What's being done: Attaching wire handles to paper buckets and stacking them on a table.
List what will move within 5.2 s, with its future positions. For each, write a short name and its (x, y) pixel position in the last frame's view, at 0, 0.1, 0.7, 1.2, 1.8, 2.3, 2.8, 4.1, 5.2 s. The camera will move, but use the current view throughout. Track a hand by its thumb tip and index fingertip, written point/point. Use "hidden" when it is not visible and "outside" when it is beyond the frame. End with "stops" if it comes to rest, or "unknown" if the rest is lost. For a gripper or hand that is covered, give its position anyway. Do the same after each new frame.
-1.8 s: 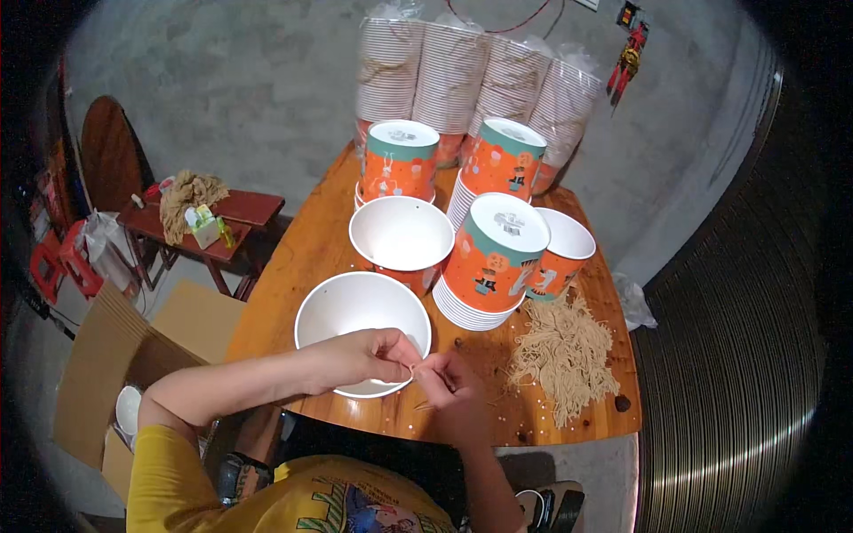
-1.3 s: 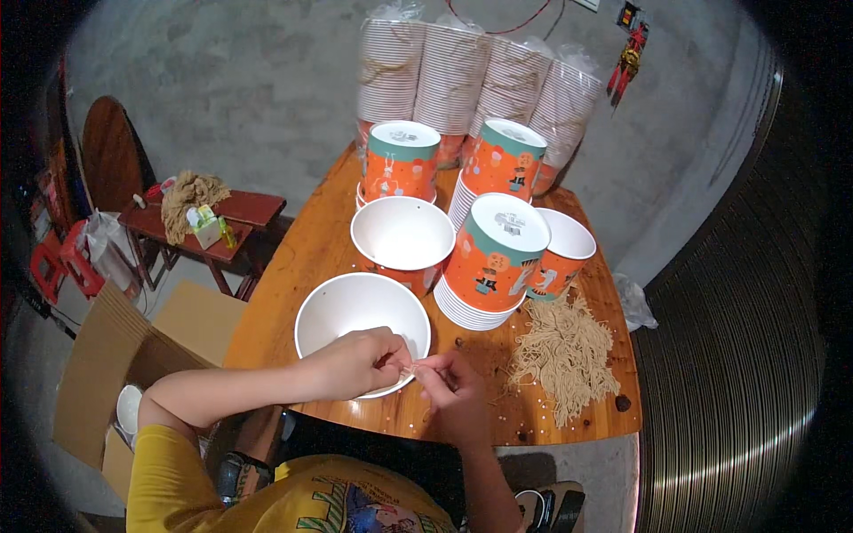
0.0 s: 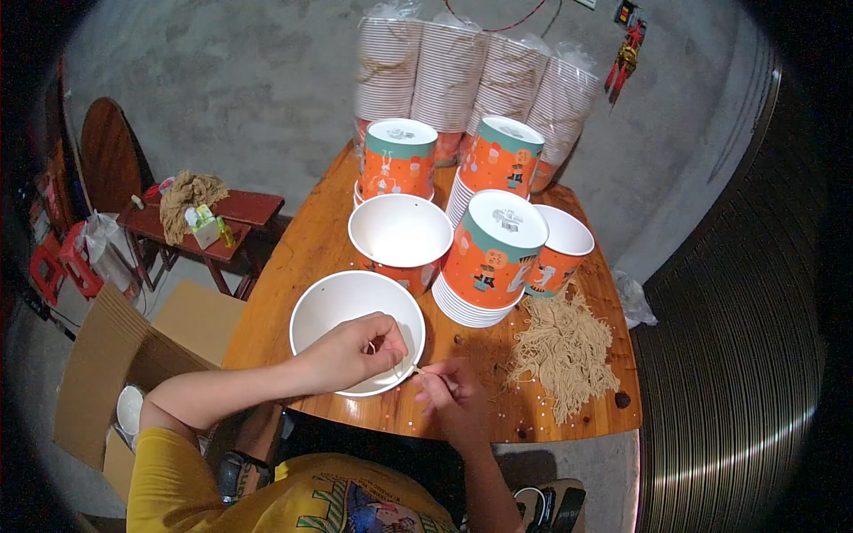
orange paper bucket: (357, 332) (358, 332) (360, 331) (360, 321) (348, 318) (351, 319) (354, 322) (337, 324) (340, 324)
tan twine handle: (414, 369) (415, 370) (412, 380) (411, 364) (363, 340) (370, 339) (358, 337) (422, 321) (394, 335)
left hand: (398, 355)/(394, 355) (398, 357)/(395, 355) (395, 360)/(390, 359) (376, 393)/(361, 375) (365, 351)/(351, 350) (345, 385)/(339, 366) (339, 394)/(336, 381) (286, 302)/(296, 291) (402, 397)/(393, 391)
right hand: (428, 377)/(426, 368) (424, 379)/(425, 364) (411, 389)/(414, 383) (444, 362)/(444, 350) (373, 345)/(369, 332) (392, 321)/(394, 315) (382, 317)/(391, 314) (534, 353)/(535, 340) (417, 396)/(423, 395)

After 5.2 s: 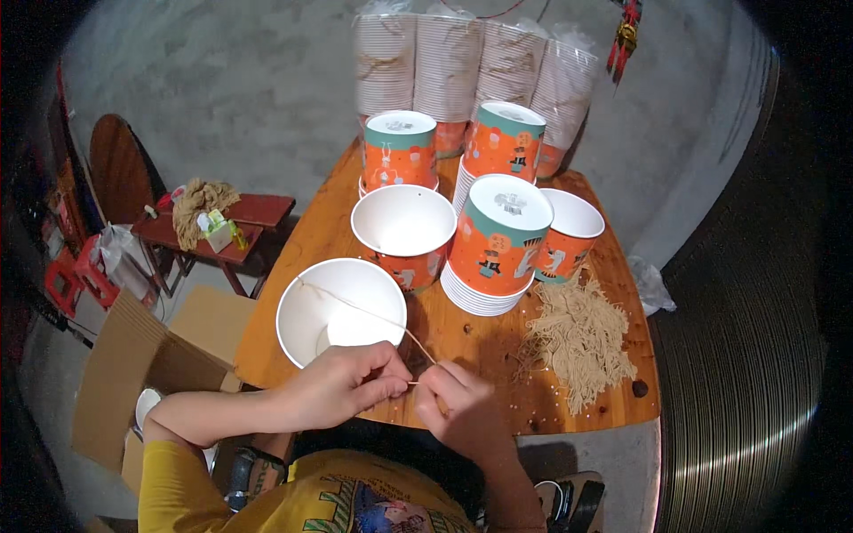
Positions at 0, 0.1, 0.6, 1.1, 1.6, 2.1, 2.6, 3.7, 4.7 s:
orange paper bucket: (341, 317) (341, 317) (342, 318) (343, 316) (343, 317) (344, 318) (344, 319) (354, 322) (359, 320)
tan twine handle: (397, 326) (389, 337) (381, 333) (382, 331) (375, 323) (398, 318) (358, 312) (368, 308) (378, 306)
left hand: (405, 389)/(397, 383) (400, 380)/(389, 373) (376, 374)/(373, 354) (378, 375)/(380, 352) (376, 354)/(375, 352) (394, 335)/(387, 336) (404, 346)/(406, 347) (413, 350)/(414, 351) (414, 358)/(418, 354)
right hand: (422, 387)/(429, 387) (417, 383)/(419, 382) (406, 377)/(413, 375) (397, 370)/(404, 366) (393, 365)/(401, 361) (396, 368)/(404, 366) (416, 372)/(422, 366) (420, 337)/(428, 333) (432, 357)/(440, 355)

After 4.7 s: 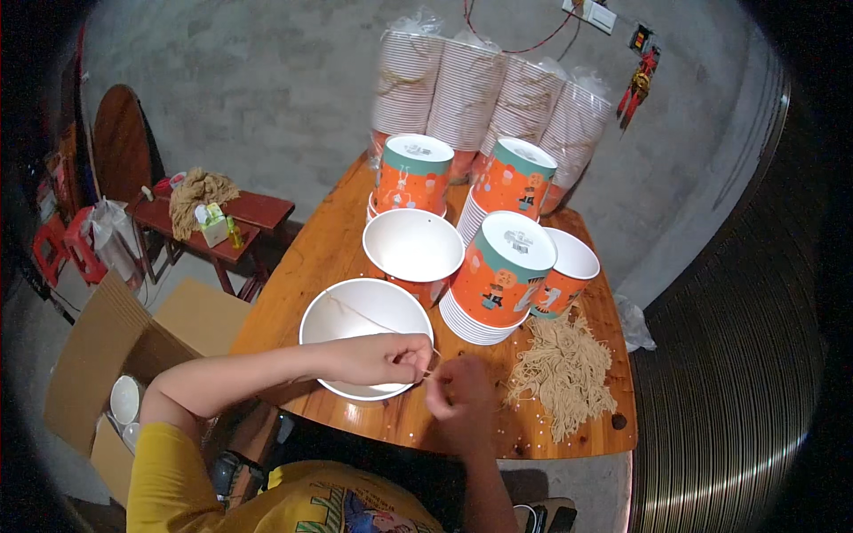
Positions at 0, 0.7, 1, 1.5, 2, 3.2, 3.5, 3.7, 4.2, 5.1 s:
tan twine handle: (384, 326) (365, 323) (369, 325) (365, 323) (366, 323) (383, 329) (387, 328) (384, 329) (374, 330) (386, 327)
left hand: (415, 379)/(419, 376) (419, 368)/(422, 361) (419, 371)/(422, 363) (419, 368)/(420, 361) (410, 365)/(423, 360) (436, 370)/(434, 375) (437, 369)/(433, 375) (434, 371)/(433, 372) (420, 368)/(429, 362) (421, 388)/(434, 356)
right hand: (432, 379)/(441, 378) (429, 387)/(427, 380) (439, 381)/(436, 375) (440, 379)/(444, 367) (430, 376)/(439, 376) (441, 364)/(443, 362) (438, 383)/(446, 378) stops

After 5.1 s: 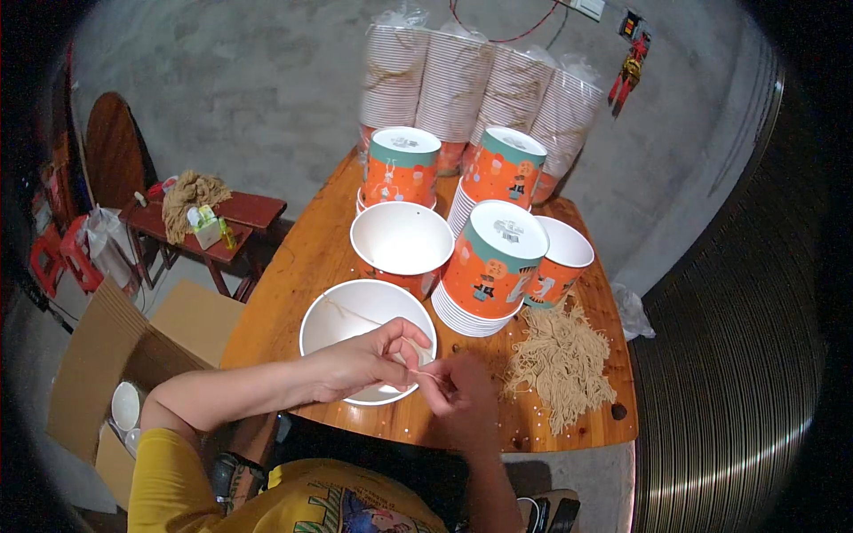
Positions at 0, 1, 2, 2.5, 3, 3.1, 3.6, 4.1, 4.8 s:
left hand: (413, 383)/(426, 350) (413, 377)/(409, 373) (419, 378)/(421, 346) (419, 384)/(432, 358) (419, 382)/(427, 354) (418, 383)/(427, 354) (417, 383)/(426, 359) (407, 383)/(406, 375) (416, 382)/(413, 376)
right hand: (425, 376)/(435, 372) (422, 386)/(433, 386) (434, 387)/(437, 383) (430, 379)/(434, 379) (428, 382)/(437, 380) (428, 384)/(436, 381) (432, 382)/(436, 377) (429, 391)/(433, 384) (436, 392)/(427, 392)

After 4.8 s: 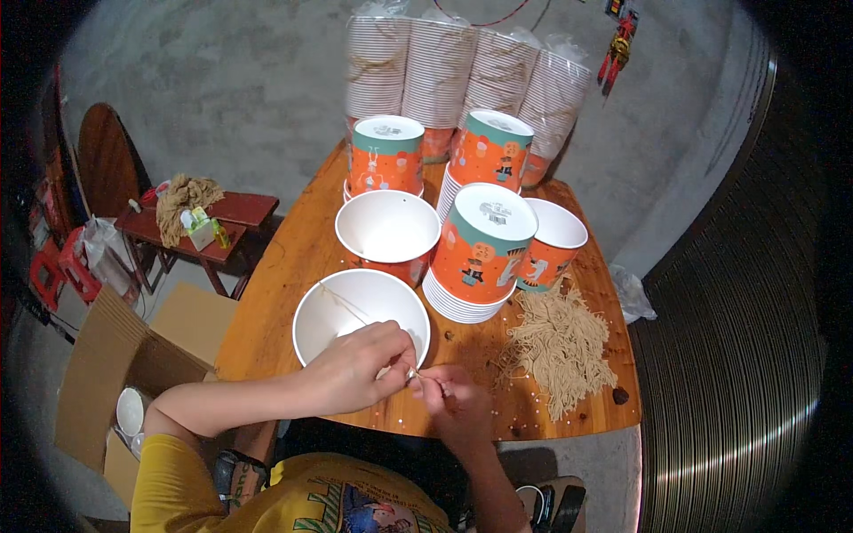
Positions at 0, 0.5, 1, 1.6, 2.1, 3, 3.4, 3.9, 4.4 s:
orange paper bucket: (361, 332) (358, 331) (369, 327) (358, 345) (280, 319) (375, 115) (386, 141) (387, 153) (387, 153)
orange paper bucket: (388, 239) (388, 239) (388, 239) (388, 239) (388, 239) (375, 246) (351, 273) (365, 300) (367, 299)
tan twine handle: (365, 321) (383, 329) (402, 320) (392, 341) (379, 278) hidden hidden hidden hidden
left hand: (404, 370)/(400, 365) (399, 384)/(390, 364) (374, 394)/(372, 373) (379, 402)/(380, 396) (312, 230)/(332, 224) (351, 279)/(352, 273) (311, 324)/(315, 315) (343, 366)/(351, 354) (355, 374)/(370, 349)
right hand: (426, 380)/(418, 381) (425, 385)/(427, 377) (411, 366)/(410, 355) (407, 350)/(399, 341) (387, 310)/(384, 312) (415, 151)/(414, 157) (397, 179)/(393, 181) (559, 330)/(561, 325) (489, 392)/(487, 380)

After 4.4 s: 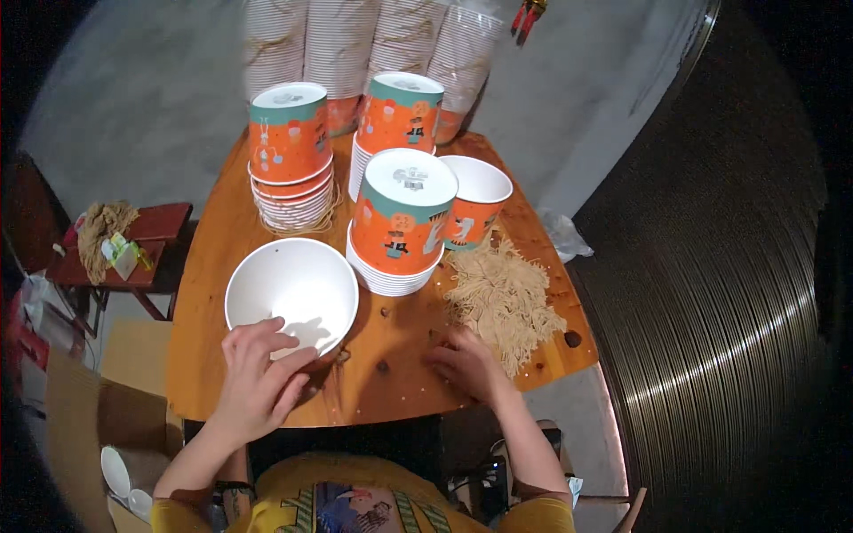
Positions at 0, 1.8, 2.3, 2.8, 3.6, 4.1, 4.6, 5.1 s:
orange paper bucket: (292, 300) (293, 305) (293, 304) (292, 303) (276, 307) (278, 311) stops
tan twine handle: (441, 338) (308, 401) (331, 371) (326, 364) (318, 355) (315, 360) (329, 340) (343, 344)
left hand: (300, 380)/(308, 352) (300, 420)/(296, 411) (295, 371)/(293, 350) (299, 370)/(305, 348) (310, 352)/(304, 348) (319, 336)/(317, 330) (334, 344)/(339, 348) (337, 339)/(338, 350)
right hand: (440, 361)/(435, 350) (312, 411)/(313, 414) (322, 388)/(334, 380) (324, 370)/(336, 365) (318, 363)/(327, 356) (319, 385)/(323, 376) (329, 329)/(334, 319) (346, 351)/(357, 344)

